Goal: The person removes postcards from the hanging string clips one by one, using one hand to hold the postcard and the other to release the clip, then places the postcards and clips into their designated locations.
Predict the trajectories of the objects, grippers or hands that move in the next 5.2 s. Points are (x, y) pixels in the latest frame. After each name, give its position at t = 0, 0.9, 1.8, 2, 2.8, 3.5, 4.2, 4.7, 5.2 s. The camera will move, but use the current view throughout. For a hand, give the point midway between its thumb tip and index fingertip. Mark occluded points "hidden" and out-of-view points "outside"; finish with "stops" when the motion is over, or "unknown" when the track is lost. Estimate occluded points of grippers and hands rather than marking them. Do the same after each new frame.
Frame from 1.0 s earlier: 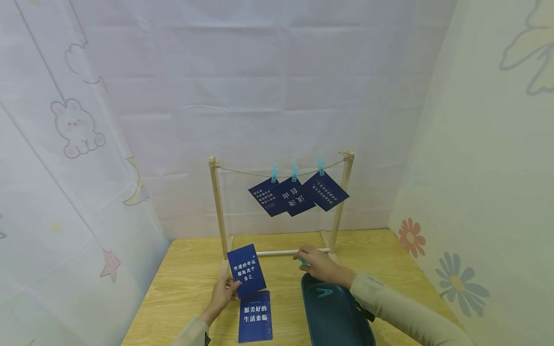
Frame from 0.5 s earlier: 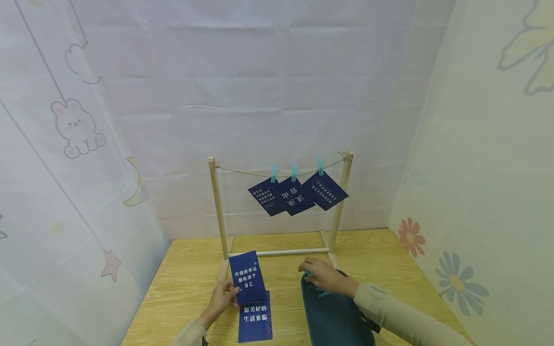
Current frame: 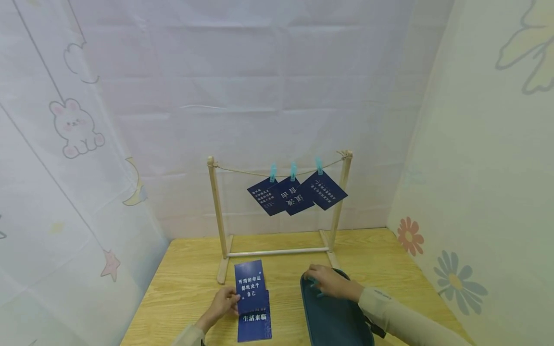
navy postcard with three text lines: (251, 286) (253, 302) (252, 309) (252, 312) stops
teal clothespin: (313, 284) (319, 299) (324, 303) stops
left hand: (244, 301) (246, 315) (245, 323) (246, 324) (245, 325) (247, 325) (247, 318) (249, 301) (251, 277)
right hand: (315, 285) (322, 297) (325, 302) (326, 303) (328, 302) (329, 300) (328, 292) (317, 272) (308, 247)

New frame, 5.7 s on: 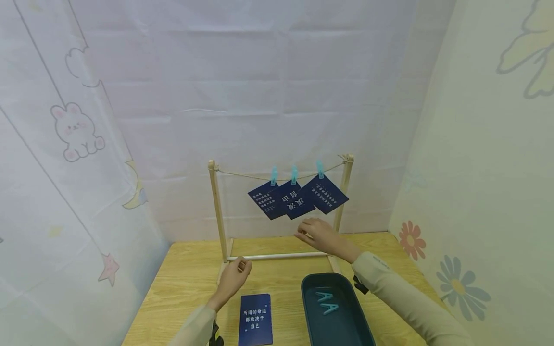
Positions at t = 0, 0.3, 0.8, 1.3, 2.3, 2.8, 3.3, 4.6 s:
left hand: (256, 266) (258, 259) (259, 250) (263, 240) (268, 227) (270, 223) (269, 216) (273, 217)
right hand: (302, 237) (300, 230) (297, 220) (289, 202) (279, 172) stops

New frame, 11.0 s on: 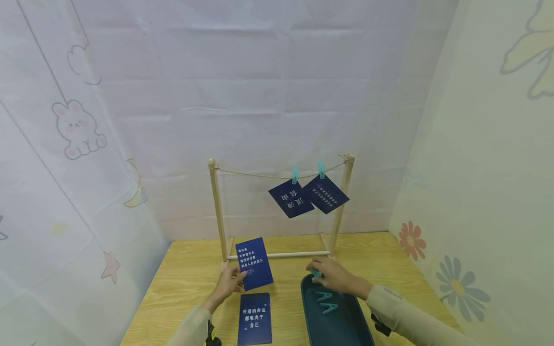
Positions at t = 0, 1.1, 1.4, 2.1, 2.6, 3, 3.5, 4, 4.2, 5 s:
navy postcard with four text lines: (255, 264) (255, 297) (256, 304) (254, 311) (254, 314) stops
teal clothespin: (316, 274) (322, 300) (327, 316) (330, 321) stops
left hand: (251, 276) (248, 309) (248, 316) (248, 323) (247, 323) (247, 325) (246, 323) (250, 307) (253, 299) (261, 266)
right hand: (315, 278) (330, 310) (333, 317) (332, 319) (332, 322) (333, 324) (333, 322) (330, 299) (327, 287) (318, 250)

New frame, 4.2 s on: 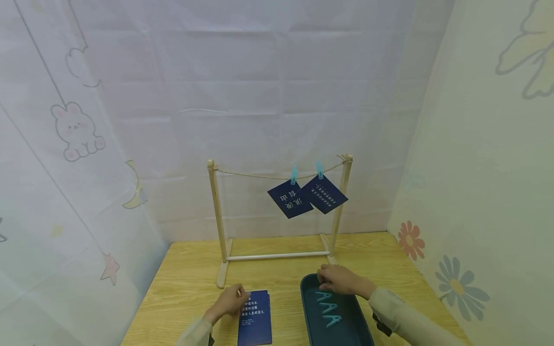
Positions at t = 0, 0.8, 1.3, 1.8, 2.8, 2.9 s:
left hand: (252, 300) (260, 267) (269, 250) (275, 239) (283, 230) (283, 230)
right hand: (326, 288) (318, 250) (314, 227) (309, 207) (297, 169) (297, 170)

